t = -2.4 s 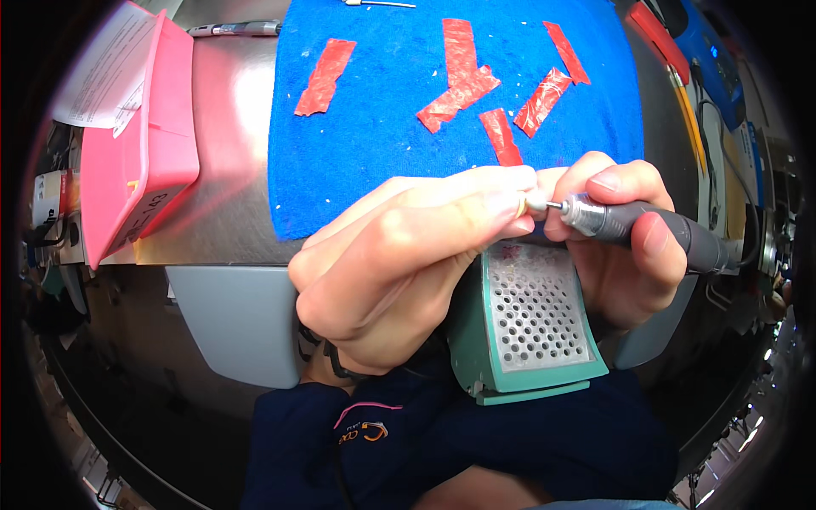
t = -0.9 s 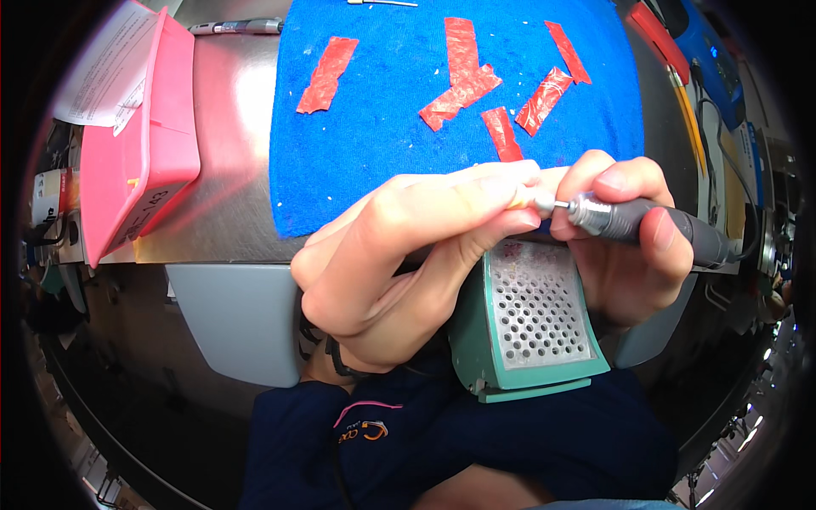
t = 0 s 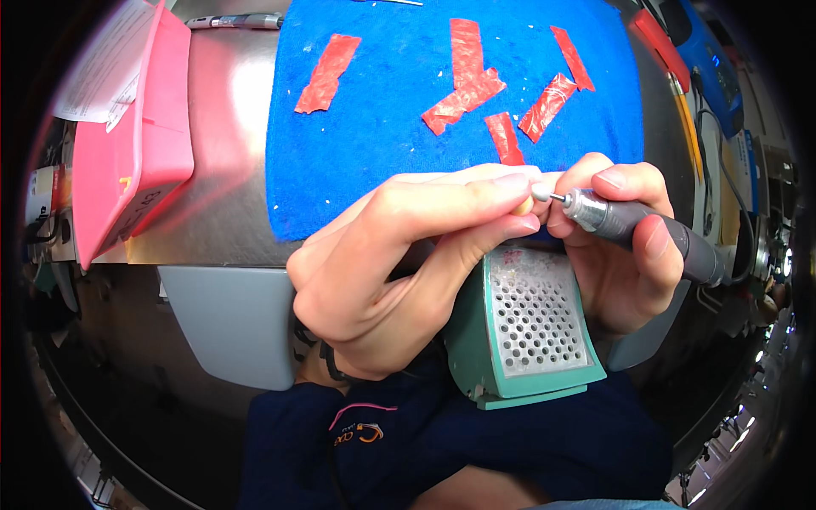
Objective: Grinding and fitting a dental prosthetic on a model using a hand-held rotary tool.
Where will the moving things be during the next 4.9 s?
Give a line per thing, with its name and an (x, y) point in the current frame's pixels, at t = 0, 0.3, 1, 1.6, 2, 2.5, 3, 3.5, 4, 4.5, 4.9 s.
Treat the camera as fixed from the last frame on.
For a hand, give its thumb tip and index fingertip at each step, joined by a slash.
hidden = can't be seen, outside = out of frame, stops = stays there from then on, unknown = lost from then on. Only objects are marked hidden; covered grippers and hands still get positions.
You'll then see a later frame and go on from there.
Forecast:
dark gray rotary handpiece: (632, 226) (631, 227) (631, 232) (629, 239) (632, 228) (627, 231) (628, 237) (635, 233) (633, 233) (646, 241) (631, 229)
small ivory dental crown: (524, 205) (520, 203) (524, 207) (520, 210) (519, 201) (518, 205) (519, 207) (525, 204) (528, 206) (557, 213) (521, 198)
left hand: (497, 210)/(484, 186) (502, 212)/(490, 188) (497, 215)/(490, 194) (499, 214)/(494, 196) (495, 211)/(486, 186) (494, 210)/(490, 189) (496, 212)/(491, 190) (496, 212)/(491, 191) (500, 214)/(496, 194) (518, 218)/(528, 183) (492, 191)/(486, 179)
right hand: (675, 231)/(603, 169) (668, 233)/(598, 167) (669, 237)/(602, 180) (668, 240)/(601, 189) (669, 230)/(603, 178) (653, 236)/(592, 186) (654, 236)/(593, 184) (660, 236)/(598, 189) (662, 239)/(602, 189) (673, 249)/(620, 199) (644, 237)/(596, 194)

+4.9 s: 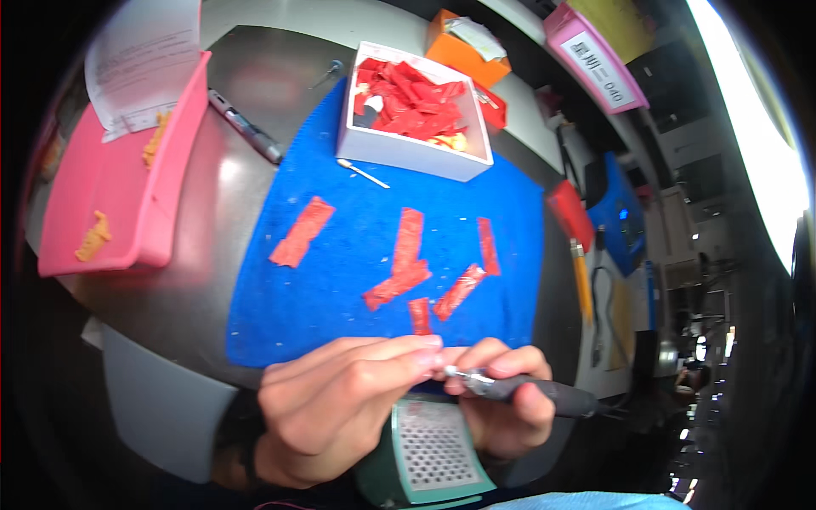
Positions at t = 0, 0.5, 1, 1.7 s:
right hand: (530, 393)/(495, 369) (548, 387)/(506, 362) (546, 380)/(503, 355) (533, 388)/(494, 354)

